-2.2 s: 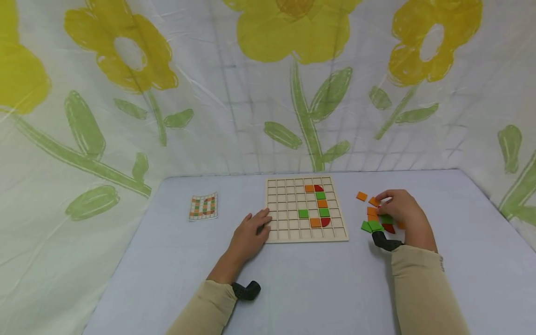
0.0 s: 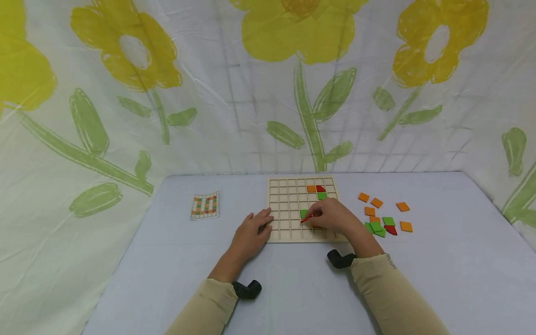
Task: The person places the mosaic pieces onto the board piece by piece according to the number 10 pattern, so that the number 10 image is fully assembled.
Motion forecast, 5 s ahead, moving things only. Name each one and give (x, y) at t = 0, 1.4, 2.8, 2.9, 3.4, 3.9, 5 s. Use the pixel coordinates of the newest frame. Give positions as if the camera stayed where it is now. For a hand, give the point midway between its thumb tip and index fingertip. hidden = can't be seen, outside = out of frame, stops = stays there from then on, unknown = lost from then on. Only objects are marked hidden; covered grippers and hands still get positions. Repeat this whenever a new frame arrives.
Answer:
orange square tile: (363, 197) (363, 197) (359, 199) (356, 197) (315, 200) (303, 204) (304, 205)
right hand: (303, 223) (312, 213) (355, 200) (352, 198) (312, 201) (299, 205) (355, 193)

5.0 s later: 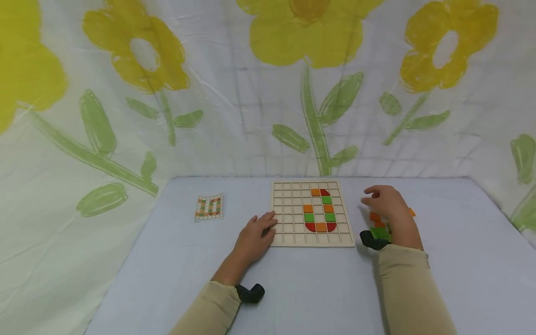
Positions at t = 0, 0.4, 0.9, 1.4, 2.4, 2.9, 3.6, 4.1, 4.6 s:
green square tile: (381, 233) (381, 233) (361, 218) (359, 217) (324, 200) (307, 199) stops
right hand: (360, 197) (376, 219) (358, 211) (355, 217) (321, 199) (303, 197) (319, 193) (377, 200) (392, 236)

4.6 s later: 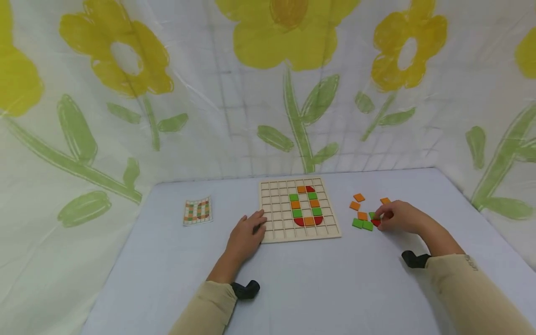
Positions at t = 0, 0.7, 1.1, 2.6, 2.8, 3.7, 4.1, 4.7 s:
red quarter-circle tile: (376, 222) (377, 222) (355, 206) (291, 187) stops
right hand: (373, 224) (375, 227) (352, 211) (289, 186) (289, 188) (300, 184) (337, 185) (358, 199)

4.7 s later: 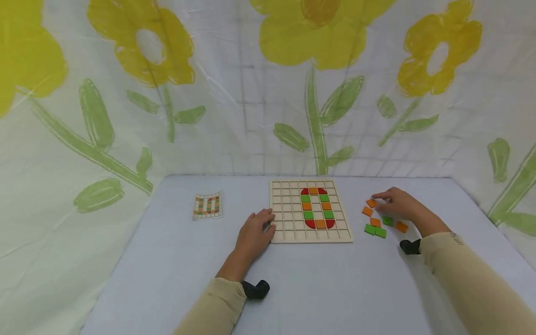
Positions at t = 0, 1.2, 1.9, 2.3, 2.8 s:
orange square tile: (372, 203) (300, 184) (278, 192) stops
right hand: (370, 204) (298, 183) (275, 191) (275, 191) (301, 184)

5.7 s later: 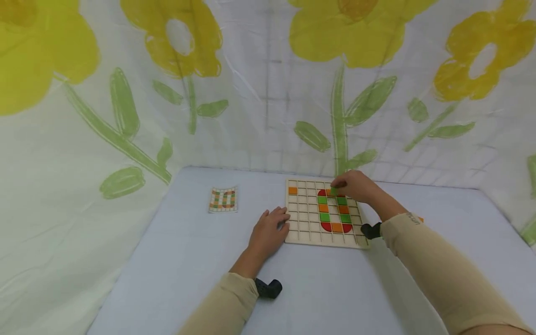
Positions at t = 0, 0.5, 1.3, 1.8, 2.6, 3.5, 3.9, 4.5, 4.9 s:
green square tile: (333, 191) (304, 190) stops
orange square tile: (386, 218) (386, 218) (386, 218) (386, 218) (385, 218) (382, 217) (345, 191) (305, 196) (302, 199)
right hand: (331, 189) (301, 188) (300, 190) (344, 187) (379, 216) (376, 217) (340, 194) (302, 197) (298, 203)

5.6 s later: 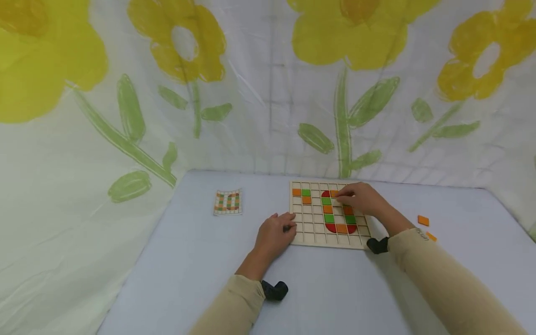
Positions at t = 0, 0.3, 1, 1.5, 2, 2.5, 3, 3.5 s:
green square tile: (394, 238) (394, 238) (388, 232) (387, 232) (336, 201) (314, 201) (307, 208) (307, 207)
right hand: (334, 199) (370, 211) (384, 235) (383, 235) (333, 202) (312, 200) (305, 207) (309, 204)

